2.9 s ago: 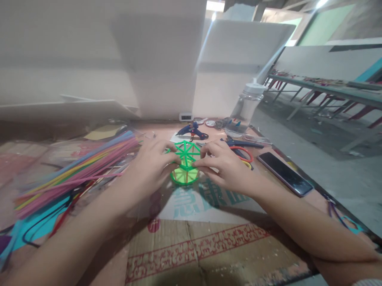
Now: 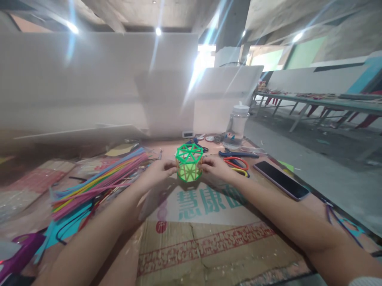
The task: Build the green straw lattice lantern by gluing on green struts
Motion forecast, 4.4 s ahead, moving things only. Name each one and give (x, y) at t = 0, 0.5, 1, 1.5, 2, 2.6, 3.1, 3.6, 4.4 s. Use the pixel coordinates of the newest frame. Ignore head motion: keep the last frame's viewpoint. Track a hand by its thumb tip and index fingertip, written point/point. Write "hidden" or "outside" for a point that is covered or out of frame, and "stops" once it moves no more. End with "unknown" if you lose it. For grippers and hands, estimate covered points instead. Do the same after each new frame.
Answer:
green lattice lantern: (189, 163) (189, 166) (184, 170) stops
bundle of colored straws: (101, 176) (101, 176) (101, 176) (101, 176) (94, 179) (117, 160) (111, 174) stops
long green straw: hidden hidden hidden hidden hidden hidden (199, 120) (179, 178) (163, 191)
left hand: (179, 169)/(179, 172) (175, 162)/(181, 159) (161, 156)/(162, 156) (146, 160)/(149, 161) (133, 164)/(130, 159) (123, 167)/(131, 150) (138, 169)/(134, 159) (172, 162)/(176, 161) (212, 208)/(210, 215)
right hand: (198, 167)/(200, 171) (199, 171)/(197, 173) (203, 167)/(200, 165) (211, 162)/(209, 161) (213, 155)/(211, 154) (149, 148)/(150, 149) (232, 110)/(229, 116) (210, 140)/(212, 147) (204, 141)/(205, 148)

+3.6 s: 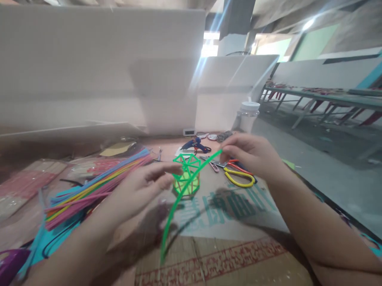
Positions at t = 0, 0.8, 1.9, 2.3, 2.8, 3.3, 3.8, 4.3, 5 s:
long green straw: (181, 192) (162, 220) (234, 221) (231, 211) (192, 175) (191, 177) (191, 176) (206, 160) (204, 177)
left hand: (173, 172)/(178, 167) (221, 228)/(218, 237) (190, 182)/(190, 187) (182, 179)/(183, 185) (173, 170)/(177, 172) (175, 174)/(183, 172) (176, 167)/(175, 172) unknown
right hand: (220, 147)/(221, 154) (215, 152)/(214, 159) (196, 179)/(186, 177) (196, 177)/(192, 179) (197, 174)/(193, 176) (197, 177)/(191, 178) (198, 175)/(193, 176) (208, 162)/(205, 160) (196, 176)/(195, 179)

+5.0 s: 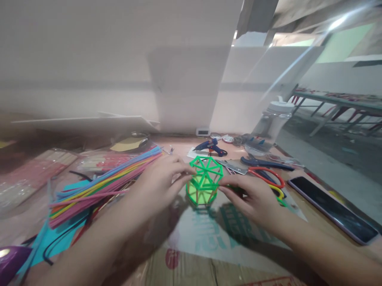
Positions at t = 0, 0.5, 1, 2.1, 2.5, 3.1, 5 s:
long green straw: (230, 188) (218, 188) (207, 188) (269, 192) (274, 197) (275, 199) (307, 181)
scissors with red and yellow handles: (258, 176) (258, 176) (258, 176) (258, 176) (258, 176) (258, 176) (272, 166)
left hand: (191, 175)/(197, 177) (190, 180)/(196, 181) (191, 181)/(195, 183) (197, 185)/(201, 189) (195, 185)/(199, 189) (199, 184)/(203, 187) (196, 166)/(190, 170)
right hand: (220, 186)/(217, 188) (217, 189)/(210, 191) (220, 191)/(208, 190) (220, 190)/(207, 187) (222, 187)/(215, 191) (218, 186)/(214, 188) (255, 175)/(252, 157)

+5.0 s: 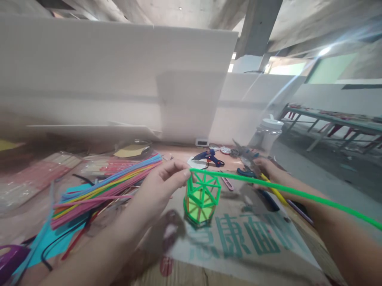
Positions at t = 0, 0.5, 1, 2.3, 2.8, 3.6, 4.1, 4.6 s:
long green straw: (284, 189) (261, 183) (246, 178) (229, 191) stops
short green straw piece: hidden hidden hidden (182, 168) (186, 176) (191, 186) hidden hidden
scissors with red and yellow handles: (264, 177) (236, 197) (234, 199) (240, 183) stops
blue hot glue gun: (205, 155) (205, 155) (205, 155) (205, 155) (215, 149) (250, 187) (244, 190) (238, 192)
left hand: (193, 173)/(188, 177) (205, 185)/(199, 186) (200, 178)/(197, 187) (185, 173)/(177, 178) (187, 178)/(180, 184) (190, 186)/(187, 192) (192, 191)/(196, 192) (193, 197)/(200, 197)
right hand: (248, 185)/(246, 168) (226, 209)/(215, 182) (216, 206)/(223, 198) (217, 164)/(217, 154) (212, 157)/(210, 156) (256, 203)/(244, 204) unknown

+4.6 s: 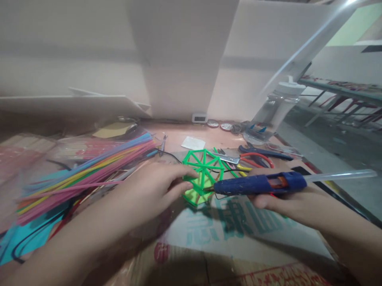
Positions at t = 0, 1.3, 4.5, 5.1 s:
left hand: (191, 183)/(199, 183) (191, 184)/(195, 185) (191, 181)/(191, 187) (190, 182)/(190, 188)
right hand: (246, 201)/(246, 196) (242, 206)/(237, 193) unknown

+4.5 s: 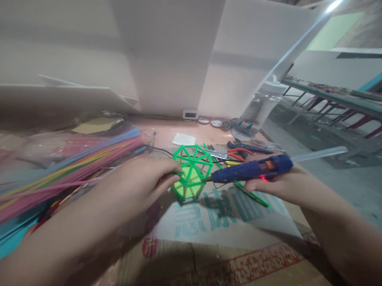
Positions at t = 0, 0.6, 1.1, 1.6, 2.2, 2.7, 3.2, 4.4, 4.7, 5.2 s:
short green straw piece: hidden hidden hidden hidden hidden hidden (148, 143) (175, 154) (197, 169) (198, 180)
blue hot glue gun: hidden hidden (261, 171) (243, 178) (239, 180) (251, 179) (234, 110) (192, 127) stops
left hand: (178, 175)/(179, 180) (177, 176)/(178, 181) (178, 176)/(174, 183) (178, 176)/(174, 179) (178, 176)/(175, 179) (179, 175)/(176, 178) (142, 148)/(144, 153) (172, 159)/(166, 167) (187, 176)/(184, 180) (186, 178)/(182, 187)

